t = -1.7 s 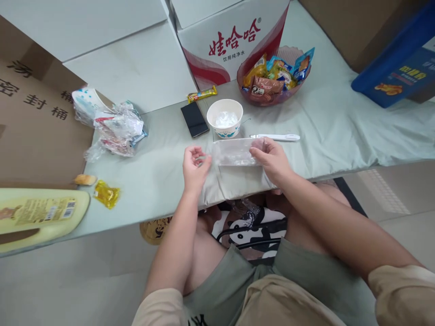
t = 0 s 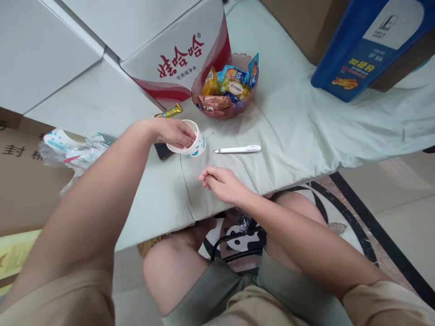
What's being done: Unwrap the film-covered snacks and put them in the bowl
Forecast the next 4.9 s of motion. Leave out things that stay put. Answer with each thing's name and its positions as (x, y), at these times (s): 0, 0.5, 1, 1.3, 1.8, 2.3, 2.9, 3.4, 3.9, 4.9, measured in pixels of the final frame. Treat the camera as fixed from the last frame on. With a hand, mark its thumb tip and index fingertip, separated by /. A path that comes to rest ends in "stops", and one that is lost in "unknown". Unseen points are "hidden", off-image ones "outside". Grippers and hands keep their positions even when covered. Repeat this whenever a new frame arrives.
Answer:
film-wrapped red snack: (80, 159) (90, 162) (99, 165) (72, 156) (184, 185) (179, 178) (185, 178) (188, 189) (196, 183) (191, 179)
white utility knife: (238, 149) (238, 149) (238, 149) (238, 149) (238, 149) (234, 154) (206, 181) (227, 165) (224, 172) (224, 172)
left hand: (194, 128)/(195, 122) (166, 125)/(171, 126) (108, 166)/(99, 160) (81, 158)/(69, 161) (176, 187)/(176, 178) (174, 178)/(168, 171) (183, 188)/(176, 172) (181, 178)/(183, 186) (199, 196)/(194, 184) (157, 185)/(147, 175)
right hand: (207, 179)/(200, 183) (202, 189)/(194, 192) (193, 203)/(187, 208) (193, 205)/(188, 211) (193, 188)/(200, 166) (235, 161)/(233, 148) (212, 185)/(210, 182) (234, 165)/(232, 157) (209, 190)/(202, 174) (212, 181)/(208, 164)

